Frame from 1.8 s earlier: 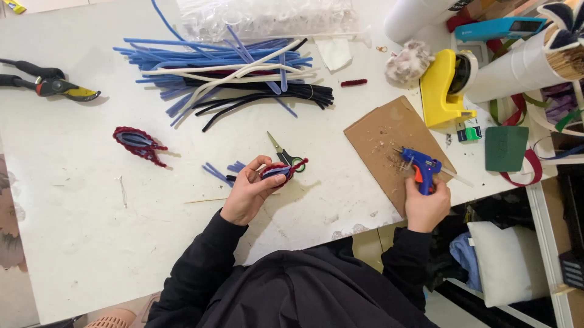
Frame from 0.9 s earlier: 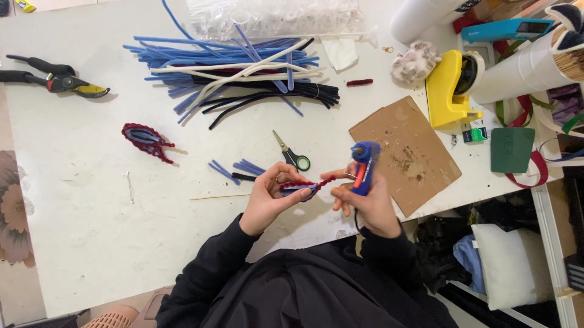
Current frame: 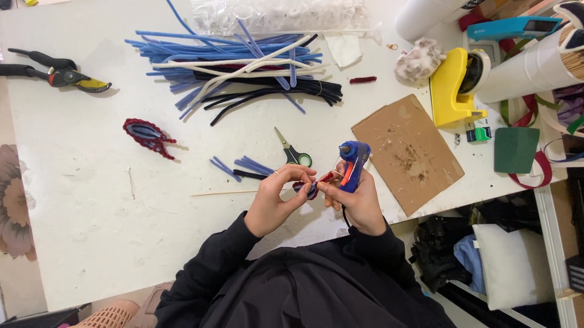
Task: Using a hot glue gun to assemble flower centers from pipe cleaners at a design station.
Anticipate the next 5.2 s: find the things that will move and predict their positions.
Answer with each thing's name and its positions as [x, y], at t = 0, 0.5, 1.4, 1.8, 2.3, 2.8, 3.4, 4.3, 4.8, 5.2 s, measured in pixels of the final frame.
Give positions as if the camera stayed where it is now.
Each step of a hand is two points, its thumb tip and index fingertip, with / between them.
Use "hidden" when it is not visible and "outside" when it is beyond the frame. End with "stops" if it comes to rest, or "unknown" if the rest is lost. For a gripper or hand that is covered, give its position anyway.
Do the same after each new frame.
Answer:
blue hot glue gun: [353, 162] [353, 161] [363, 156] [371, 173] [359, 172] [360, 171] [361, 175] [425, 157] [430, 159] [430, 159]
red and blue pipe cleaner petal: [306, 189] [305, 188] [304, 185] [294, 180] [294, 181] [293, 181] [293, 181] [295, 172] [315, 174] [312, 173]
left hand: [310, 186]/[308, 186] [312, 188]/[313, 183] [312, 194]/[312, 191] [306, 183]/[310, 181] [307, 184]/[309, 182] [306, 184]/[309, 182] [305, 185]/[309, 182] [305, 179]/[304, 167] [311, 180]/[316, 167] [312, 181]/[309, 160]
right hand: [320, 187]/[339, 176] [319, 184]/[338, 173] [359, 166]/[349, 164] [348, 185]/[364, 192] [353, 186]/[363, 193] [354, 187]/[363, 193] [355, 186]/[365, 193] [414, 162]/[442, 159] [316, 181]/[318, 172] [314, 179]/[315, 173]

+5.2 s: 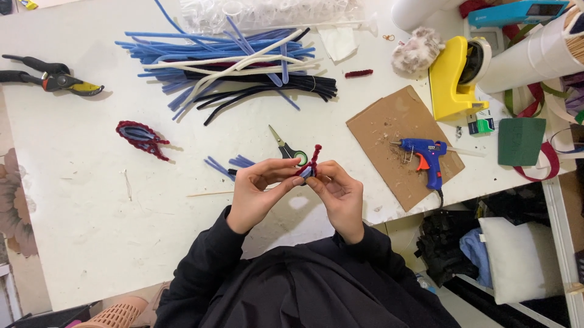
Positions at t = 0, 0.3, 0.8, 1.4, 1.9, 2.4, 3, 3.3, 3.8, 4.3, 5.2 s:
left hand: [303, 180]/[300, 158] [305, 179]/[303, 159] [298, 177]/[296, 156] [297, 168]/[292, 150] [298, 166]/[295, 150] [293, 168]/[276, 146] [297, 172]/[276, 157] [297, 172]/[275, 160] [292, 168]/[287, 152] [296, 172]/[293, 163] [286, 160]/[287, 158]
right hand: [306, 178]/[307, 172] [307, 174]/[304, 169] [302, 176]/[299, 169] [302, 171]/[300, 163] [303, 167]/[299, 160] [297, 168]/[294, 161] [295, 166]/[299, 163] [298, 164]/[301, 163] [293, 168]/[299, 165] [288, 176]/[294, 172] [307, 159]/[295, 161]

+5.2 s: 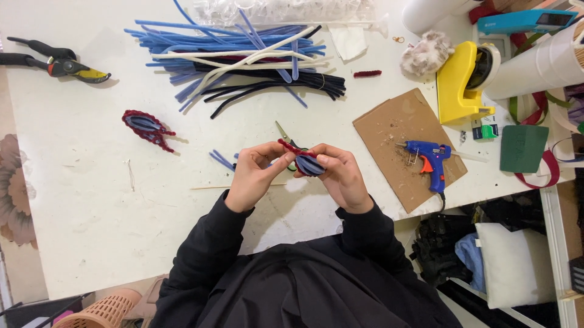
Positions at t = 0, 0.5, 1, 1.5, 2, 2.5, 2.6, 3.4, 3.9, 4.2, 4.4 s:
red and blue pipe cleaner petal: [308, 164] [302, 150] [299, 150] [299, 151] [306, 154] [314, 158] [313, 158] [313, 154] [306, 132] [297, 133] [295, 134]
left hand: [295, 155]/[296, 153] [284, 141]/[288, 139] [281, 149]/[282, 148] [275, 157]/[276, 148] [263, 163]/[269, 157] [260, 155]/[267, 155] [259, 156]/[271, 155] [298, 168]/[295, 154] [280, 151]/[276, 128] [285, 146]/[285, 125] [276, 145]/[278, 126]
right hand: [317, 155]/[304, 157] [310, 153]/[305, 139] [307, 152]/[304, 139] [309, 150]/[300, 141] [316, 151]/[309, 141] [323, 154]/[315, 145] [323, 155]/[315, 145] [319, 158]/[312, 133] [309, 152]/[307, 145] [305, 156]/[304, 149] [307, 157]/[305, 148]

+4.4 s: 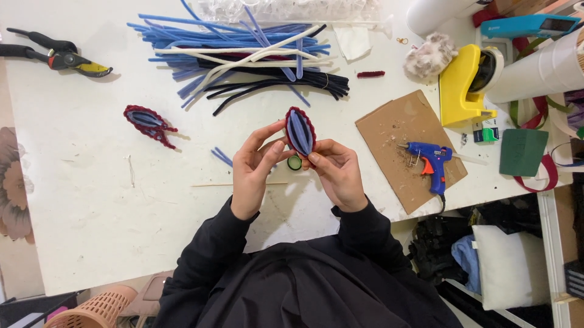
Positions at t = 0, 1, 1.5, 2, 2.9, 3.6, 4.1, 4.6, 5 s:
red and blue pipe cleaner petal: [299, 132] [301, 133] [301, 134] [300, 135] [283, 155] [286, 159] stops
left hand: [281, 143]/[283, 124] [275, 147]/[279, 129] [273, 145]/[278, 132] [271, 144]/[279, 133] [285, 151]/[285, 131] [284, 153]/[286, 137] [288, 158]/[291, 146] [286, 160]/[287, 146] [292, 162]/[291, 148]
right hand: [310, 156]/[309, 147] [313, 157]/[313, 148] [312, 158]/[313, 148] [311, 159]/[312, 149] [303, 170]/[300, 162] [300, 170]/[305, 161] [304, 168]/[307, 163] [307, 166]/[306, 160] [311, 165]/[307, 157]

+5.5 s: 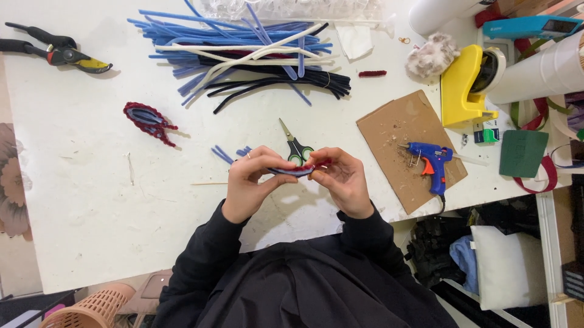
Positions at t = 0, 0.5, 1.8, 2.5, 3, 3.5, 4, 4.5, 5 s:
red and blue pipe cleaner petal: [290, 169] [292, 187] [292, 149] [288, 159] [285, 160] [289, 166] [287, 165] [288, 157] [287, 159]
left hand: [297, 179]/[294, 163] [294, 191]/[299, 203] [296, 166]/[291, 146] [299, 174]/[292, 139] [296, 172]/[288, 139] [300, 181]/[294, 148] [298, 181]/[292, 147] [292, 169]/[288, 141] [286, 166]/[289, 149]
right hand: [313, 174]/[312, 152] [313, 191]/[319, 175] [314, 153]/[310, 155] [311, 155]/[305, 157] [309, 166]/[311, 144] [306, 171]/[310, 167] [314, 171]/[314, 156] [310, 161]/[309, 156] [306, 165]/[307, 154]

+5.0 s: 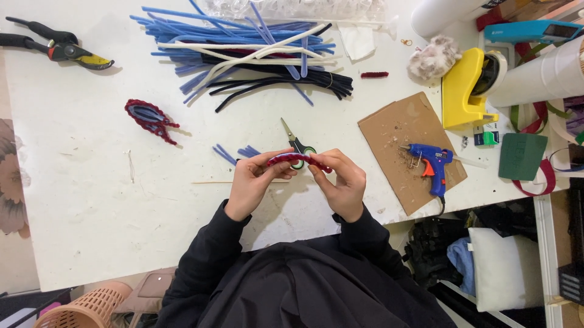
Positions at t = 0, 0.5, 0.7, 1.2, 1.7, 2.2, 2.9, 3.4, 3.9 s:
red and blue pipe cleaner petal: [289, 159] [299, 144] [303, 133] [300, 133] [295, 152] [289, 153] [284, 161] [280, 159] [278, 159]
left hand: [288, 165]/[291, 149] [283, 166]/[288, 160] [286, 166]/[285, 160] [272, 152]/[284, 148] [296, 180]/[282, 149] [284, 172]/[279, 145] [292, 176]/[289, 152] [288, 176]/[274, 144] [289, 177]/[269, 141]
right hand: [308, 165]/[310, 153] [320, 151]/[319, 146] [318, 151]/[317, 146] [312, 155]/[307, 150] [294, 173]/[305, 166] [288, 175]/[299, 169] [296, 168]/[294, 163] [293, 167]/[294, 165] [290, 166]/[289, 166]

